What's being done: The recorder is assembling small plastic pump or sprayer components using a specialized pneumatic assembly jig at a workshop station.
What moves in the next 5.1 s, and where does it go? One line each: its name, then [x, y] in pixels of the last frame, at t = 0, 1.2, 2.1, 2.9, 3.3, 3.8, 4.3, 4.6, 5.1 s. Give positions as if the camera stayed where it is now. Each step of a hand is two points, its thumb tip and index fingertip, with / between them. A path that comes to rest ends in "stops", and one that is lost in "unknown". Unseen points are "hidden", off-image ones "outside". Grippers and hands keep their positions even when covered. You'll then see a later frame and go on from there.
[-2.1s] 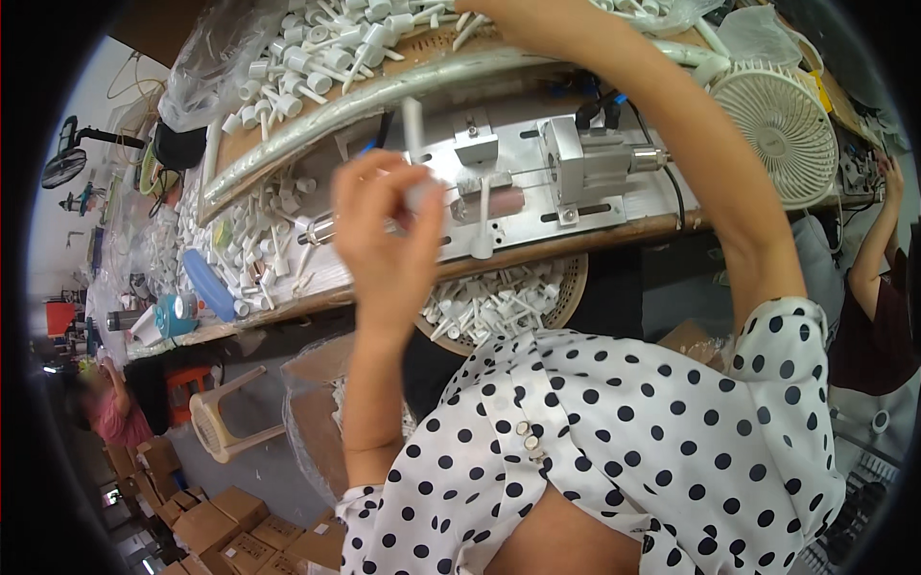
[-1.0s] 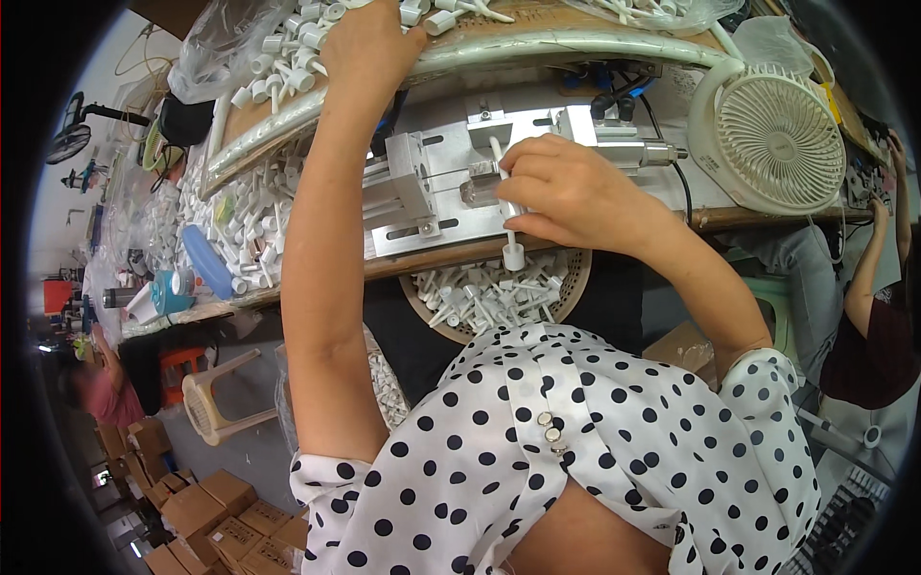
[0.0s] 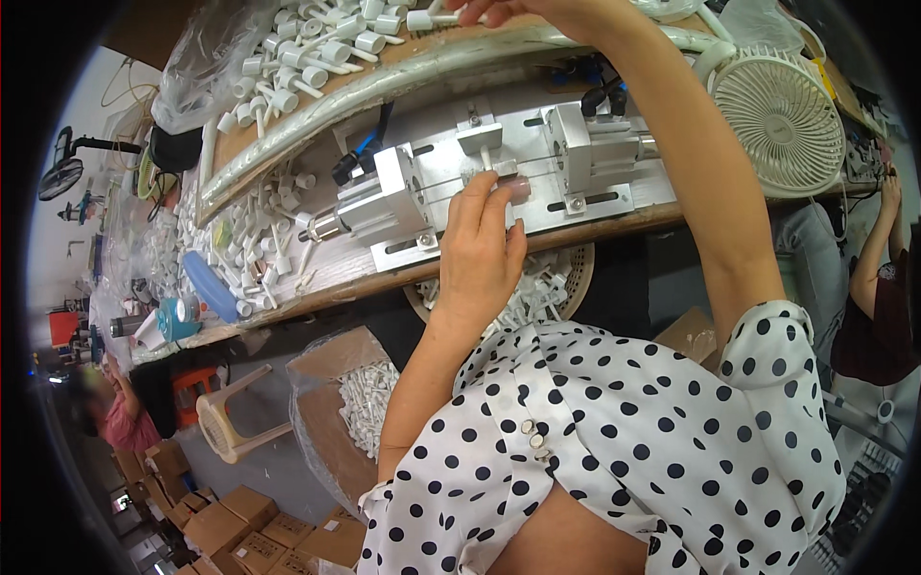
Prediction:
white plastic cap with stem: [429, 20] [494, 204] hidden hidden hidden hidden hidden hidden hidden
white plastic cap with stem: hidden [406, 127] [485, 156] [505, 275] hidden hidden hidden hidden hidden
white plastic cap with stem: hidden hidden [556, 73] [491, 177] hidden hidden hidden hidden hidden
white plastic cap with stem: hidden hidden hidden [396, 6] [402, 112] [488, 191] [489, 178] [533, 256] hidden
white plastic cap with stem: hidden hidden hidden hidden hidden hidden [541, 86] [505, 205] [497, 200]
left hand: [513, 224]/[509, 191] [419, 159]/[416, 134] [506, 202]/[495, 180] [401, 14]/outside [412, 148]/[404, 112] [508, 228]/[498, 202] [492, 185]/[475, 157] [365, 9]/[329, 6] [354, 77]/[333, 51]
right hand: outside [442, 56]/[442, 49] [557, 69]/[532, 53] [513, 243]/[502, 220] [506, 225]/[496, 204] outside [550, 114]/[554, 81] [521, 226]/[524, 199] [501, 156]/[507, 129]

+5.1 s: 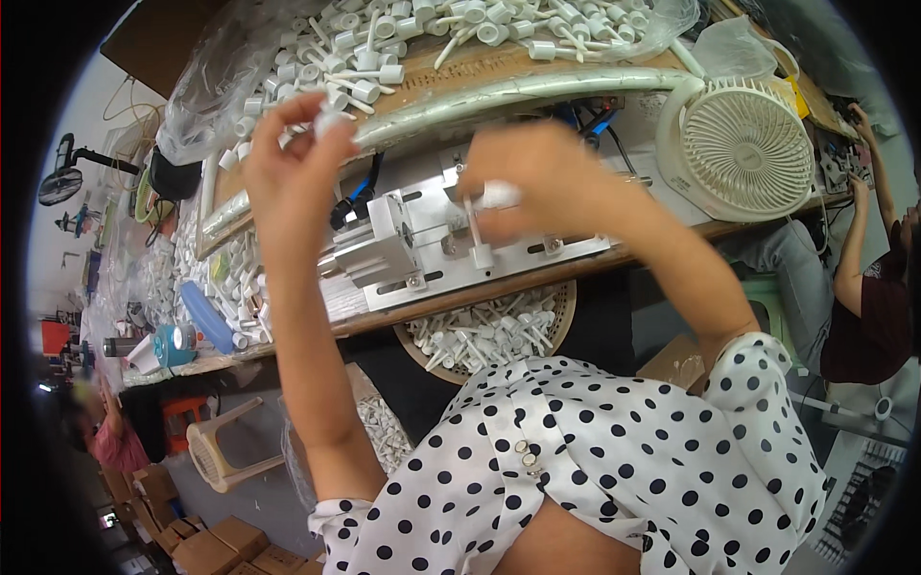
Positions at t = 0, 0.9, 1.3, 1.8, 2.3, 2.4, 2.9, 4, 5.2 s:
white plastic cap with stem: [331, 122] [478, 246] [478, 246] hidden hidden hidden hidden hidden hidden
white plastic cap with stem: hidden [534, 152] [472, 220] [484, 258] hidden hidden hidden hidden hidden
white plastic cap with stem: hidden hidden hidden [411, 205] [471, 215] [471, 211] [488, 268] hidden hidden
white plastic cap with stem: hidden hidden hidden hidden hidden hidden [510, 239] [521, 269] [366, 364]
left hand: [349, 129]/[330, 101] [453, 200]/[438, 176] [363, 80]/[337, 72] [411, 236]/[401, 199] [477, 270]/[483, 242] [479, 268]/[484, 238] [351, 82]/[328, 73] [493, 270]/[493, 235] [357, 358]/[355, 352]
right hand: [483, 203]/[487, 177] [538, 168]/[533, 140] [491, 264]/[495, 251] [475, 62]/[480, 47] [482, 25]/[483, 17] [483, 26]/[484, 15] [513, 246]/[496, 218] [531, 295]/[518, 278] [345, 322]/[331, 315]

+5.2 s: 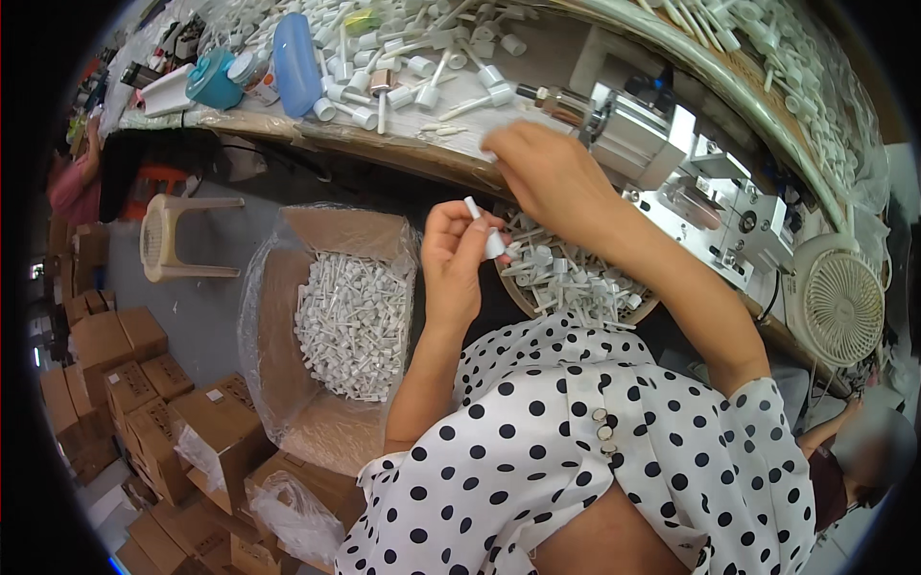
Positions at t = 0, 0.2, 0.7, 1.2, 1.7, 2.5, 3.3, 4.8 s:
white plastic cap with stem: [486, 233] [448, 235] [468, 214] [534, 238] [616, 270] [690, 228] [695, 212] hidden
small white brush tip: [450, 131] [450, 131] [496, 169] [570, 214] [639, 255] hidden hidden hidden
left hand: [481, 220]/[481, 212] [449, 226]/[446, 213] [470, 214]/[471, 184] [543, 239]/[546, 218] [632, 271]/[631, 261] [684, 225]/[687, 208] [578, 293]/[581, 288] [578, 296]/[596, 278]
right hand: [507, 174]/[502, 156] [462, 126]/[452, 116] [488, 175]/[482, 168] [573, 221]/[568, 206] [656, 259]/[652, 252] [657, 284]/[692, 263] [689, 233]/[700, 217] [797, 178]/[797, 171]

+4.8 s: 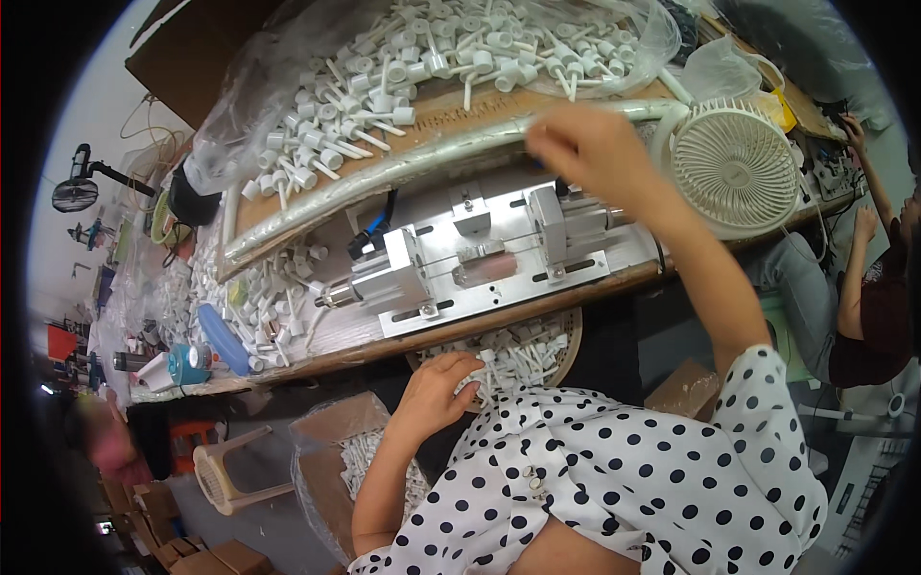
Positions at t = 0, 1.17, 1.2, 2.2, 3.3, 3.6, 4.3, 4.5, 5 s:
white plastic cap with stem: hidden [382, 182] [386, 194] [466, 277] [486, 277] [486, 277] [486, 277] hidden hidden
white plastic cap with stem: hidden hidden hidden hidden hidden [549, 130] [511, 327] [494, 274] [476, 241]
white plastic cap with stem: hidden hidden hidden hidden hidden hidden [423, 274] [426, 285] [442, 289]
left hand: [474, 387]/[480, 365] [368, 188]/[373, 164] [374, 205]/[378, 178] [474, 311]/[473, 284] [464, 237]/[465, 215] [387, 99]/[391, 84] [436, 286]/[425, 262] [439, 298]/[428, 273] [457, 317]/[445, 290]
right hand: [541, 148]/[537, 140] [502, 309]/[502, 279] [501, 308]/[500, 277] [487, 77]/[494, 73] [535, 60]/[537, 54] [539, 109]/[524, 105] [525, 344]/[511, 320] [510, 301]/[496, 278] [493, 299]/[494, 282]

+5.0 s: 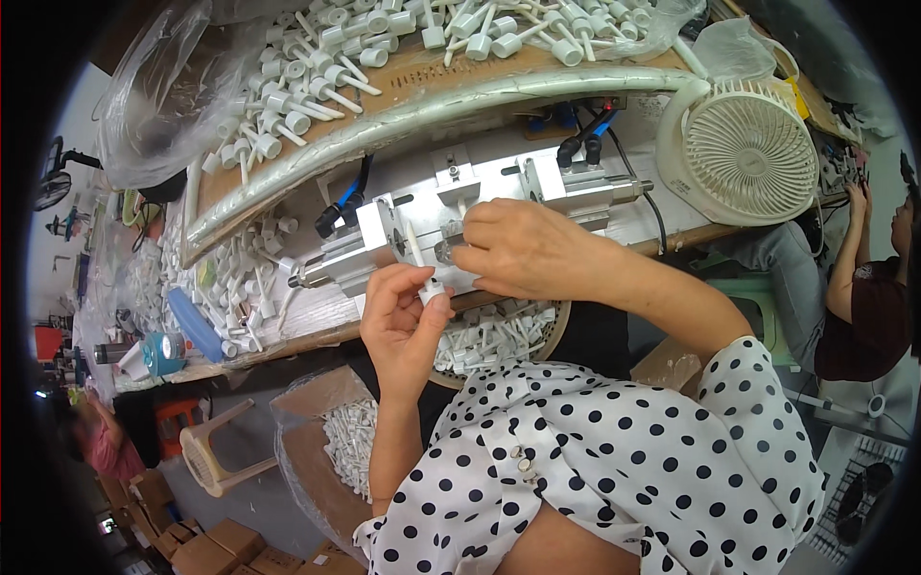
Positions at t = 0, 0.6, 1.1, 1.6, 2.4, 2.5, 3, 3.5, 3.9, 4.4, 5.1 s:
white plastic cap with stem: [424, 273] [467, 228] [473, 262] hidden hidden hidden hidden hidden hidden hidden hidden
white plastic cap with stem: hidden [503, 61] [529, 193] [463, 215] hidden hidden hidden hidden hidden hidden hidden
white plastic cap with stem: hidden hidden hidden hidden [467, 220] [467, 217] [476, 263] hidden hidden hidden hidden
white plastic cap with stem: hidden hidden hidden hidden [543, 61] [538, 71] [526, 199] [464, 216] [482, 280] hidden hidden
white plastic cap with stem: hidden hidden hidden hidden hidden hidden hidden hidden [417, 230] [466, 214] hidden
white plastic cap with stem: hidden hidden hidden hidden hidden hidden hidden hidden hidden [490, 79] [471, 236]
left hand: [441, 299]/[428, 270] [493, 270]/[483, 247] [415, 184]/[416, 164] [336, 59]/[336, 51] [490, 263]/[480, 237] [492, 265]/[482, 238] [385, 180]/[387, 156] [281, 107]/[277, 82] [437, 254]/[425, 236] [496, 262]/[486, 238] [307, 106]/[290, 90]
right hand: [482, 279]/[483, 260] [526, 62]/[537, 54] [542, 217]/[543, 183] [487, 264]/[490, 256] [553, 66]/[545, 45] [550, 79]/[547, 59] [540, 212]/[531, 182] [490, 270]/[491, 261] [480, 58]/[484, 40] [493, 88]/[494, 72] [491, 270]/[491, 256]

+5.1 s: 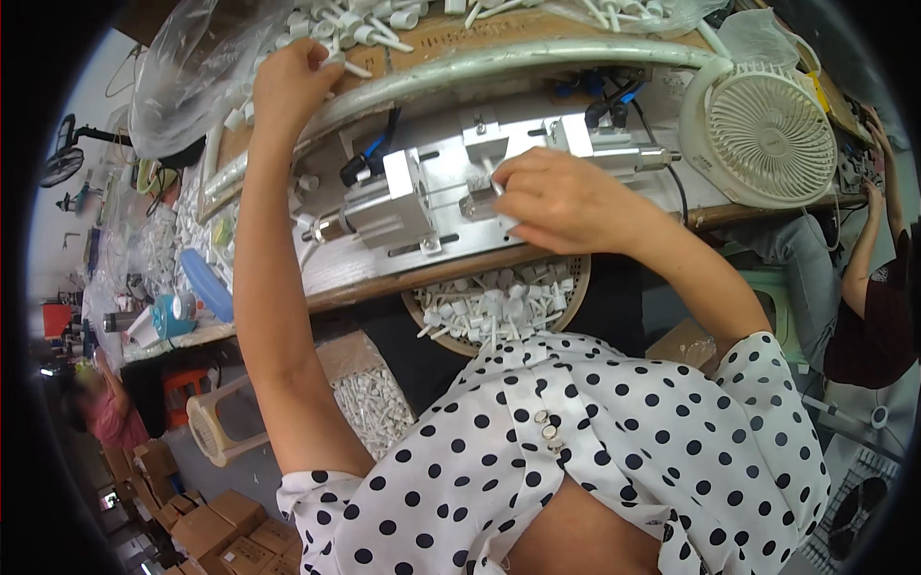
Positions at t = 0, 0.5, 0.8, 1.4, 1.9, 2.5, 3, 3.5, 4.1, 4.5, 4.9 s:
white plastic cap with stem: [498, 190] [497, 215] hidden hidden hidden hidden hidden hidden hidden hidden hidden
white plastic cap with stem: [343, 63] [373, 144] [489, 196] [498, 210] hidden hidden hidden hidden hidden hidden hidden
white plastic cap with stem: hidden hidden hidden [566, 110] [491, 176] [527, 285] hidden hidden hidden hidden hidden
white plastic cap with stem: hidden hidden hidden hidden hidden hidden [541, 75] [493, 180] [510, 249] hidden hidden
white plastic cap with stem: hidden hidden hidden hidden hidden hidden hidden [325, 59] [488, 215] [493, 171] [510, 236]
white plastic cap with stem: hidden hidden hidden hidden hidden hidden hidden hidden hidden [508, 20] [535, 208]
left hand: [334, 66]/[317, 51] [377, 172]/[373, 135] [482, 242]/[499, 210] [437, 163]/[455, 133] [347, 52]/[348, 38] [511, 240]/[501, 208] [496, 208]/[491, 173] [317, 72]/[321, 59] [506, 238]/[493, 209] [519, 225]/[515, 198] [311, 66]/[288, 64]
right hand: [515, 227]/[517, 212] [516, 21]/[513, 11] [526, 8]/[517, 3] [568, 120]/[558, 103] [499, 243]/[509, 214] [497, 14]/[497, 11] [546, 104]/[533, 81] [509, 230]/[511, 213] [500, 13]/outside [509, 32]/[515, 21] [543, 232]/[539, 200]

